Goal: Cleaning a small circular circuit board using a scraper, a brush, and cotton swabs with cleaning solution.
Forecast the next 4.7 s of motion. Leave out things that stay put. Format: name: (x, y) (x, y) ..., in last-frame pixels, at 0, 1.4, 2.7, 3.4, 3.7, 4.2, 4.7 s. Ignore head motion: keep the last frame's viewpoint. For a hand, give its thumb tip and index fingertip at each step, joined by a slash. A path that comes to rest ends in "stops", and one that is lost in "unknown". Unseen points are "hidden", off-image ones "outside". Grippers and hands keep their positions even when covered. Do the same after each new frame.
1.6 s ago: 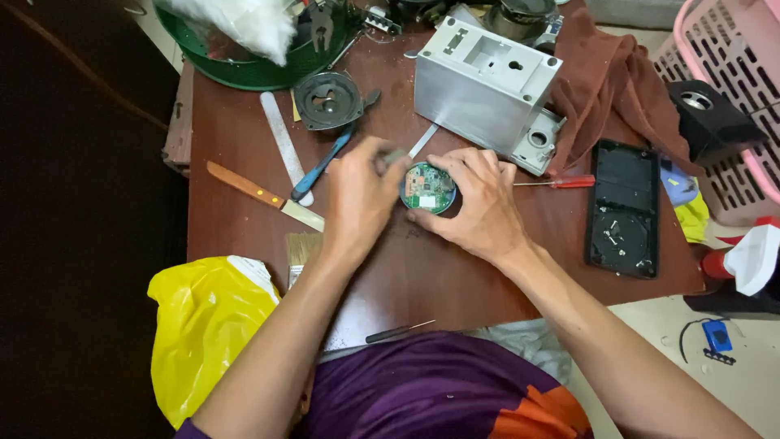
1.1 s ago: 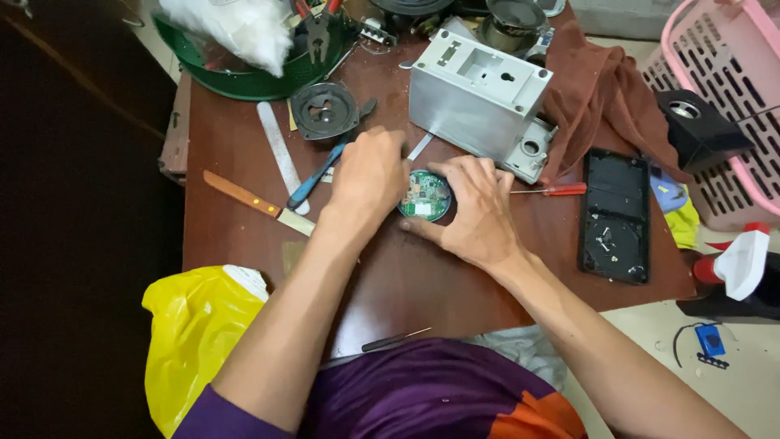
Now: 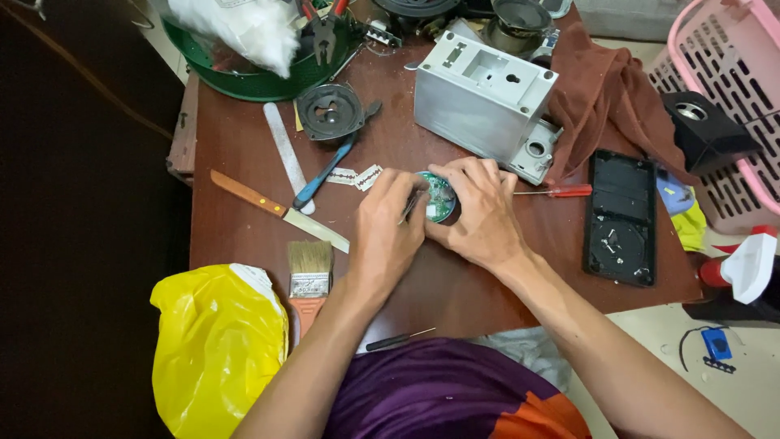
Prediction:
thin flat metal scraper: (411, 205) (428, 221) (420, 222) stops
left hand: (426, 197)/(425, 188) (427, 208)/(426, 208) stops

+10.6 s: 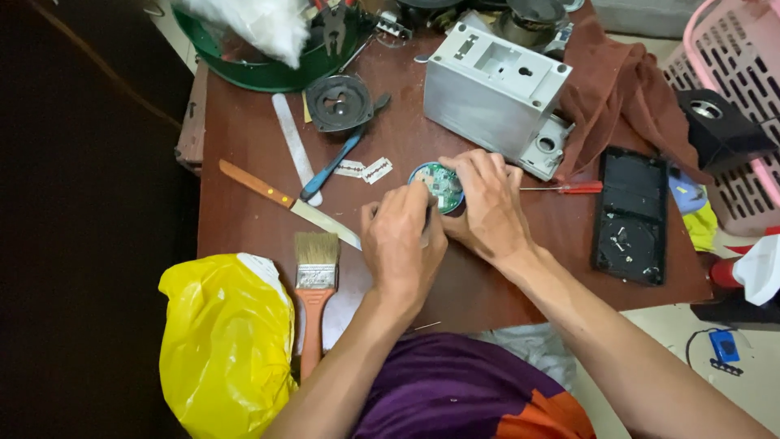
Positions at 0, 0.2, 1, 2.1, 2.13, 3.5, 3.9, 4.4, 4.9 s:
thin flat metal scraper: (428, 221) (429, 220) (425, 220) (398, 205) (395, 204) (412, 207) (411, 205) (418, 210) (417, 209)
left hand: (431, 208)/(429, 207) (430, 209)/(428, 208) (427, 209)/(426, 208) (417, 190)/(410, 190) (415, 189)/(407, 190) (422, 195)/(419, 195) (422, 193)/(418, 195) (427, 199)/(425, 197) (428, 198)/(428, 198)

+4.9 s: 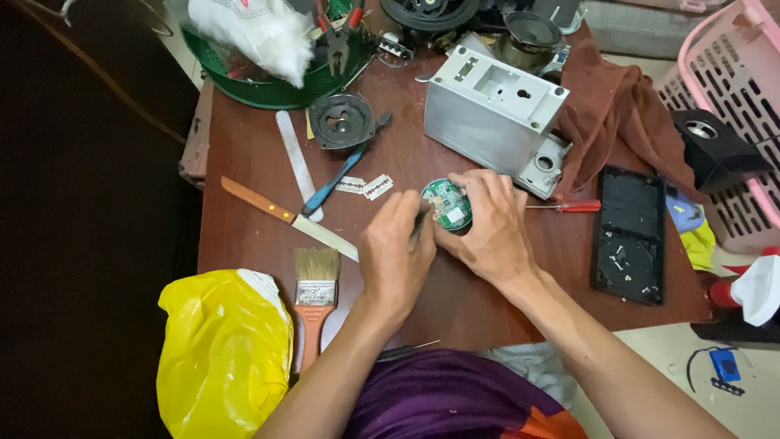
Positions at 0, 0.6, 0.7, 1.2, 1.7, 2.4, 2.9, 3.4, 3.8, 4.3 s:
right hand: (429, 222)/(452, 180) (431, 227)/(455, 186) (429, 230)/(457, 187) (430, 229)/(459, 194) (435, 236)/(461, 194) (448, 237)/(461, 196) (459, 231)/(461, 196) (473, 233)/(460, 192) (465, 237)/(459, 196) (453, 233)/(462, 196)

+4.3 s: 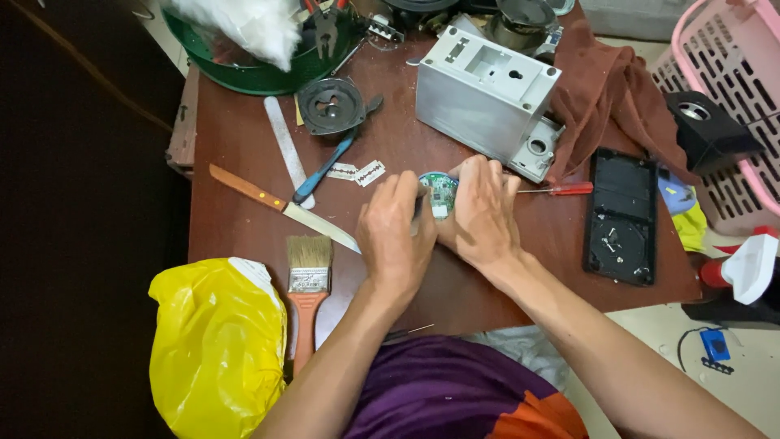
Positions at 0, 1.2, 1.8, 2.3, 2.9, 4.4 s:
right hand: (446, 219)/(454, 181) (468, 218)/(450, 180) (472, 220)/(451, 179) (452, 217)/(453, 181) (464, 217)/(451, 178) (425, 216)/(455, 180)

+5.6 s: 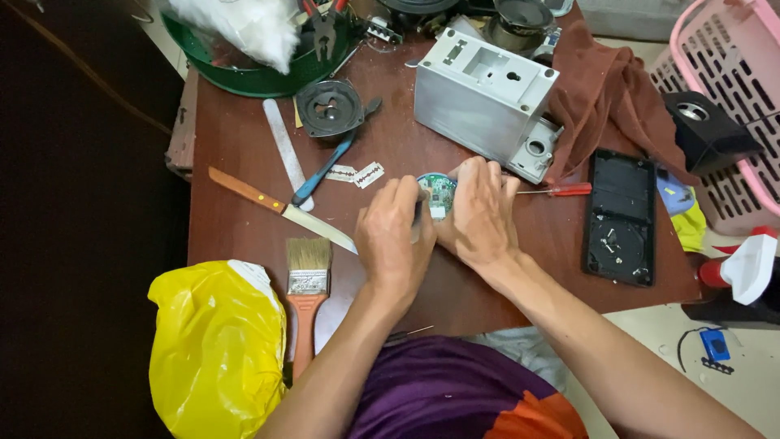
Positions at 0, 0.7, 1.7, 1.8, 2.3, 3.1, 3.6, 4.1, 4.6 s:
thin flat metal scraper: (417, 216) (417, 217) (415, 215) (415, 217) (415, 216) (414, 218) (385, 210) (377, 217) (390, 219)
left hand: (420, 205)/(419, 205) (421, 204)/(420, 205) (421, 203)/(418, 204) (422, 204)/(418, 207) (421, 206)/(418, 206) (424, 205)/(419, 206) (409, 197)/(402, 199) (411, 199)/(406, 197) (417, 210)/(415, 212)
right hand: (445, 219)/(455, 181) (450, 223)/(452, 184) (465, 221)/(451, 185) (462, 222)/(450, 184) (452, 219)/(451, 182) (453, 218)/(451, 182) (424, 212)/(448, 157) (423, 214)/(450, 160) (425, 210)/(445, 167)

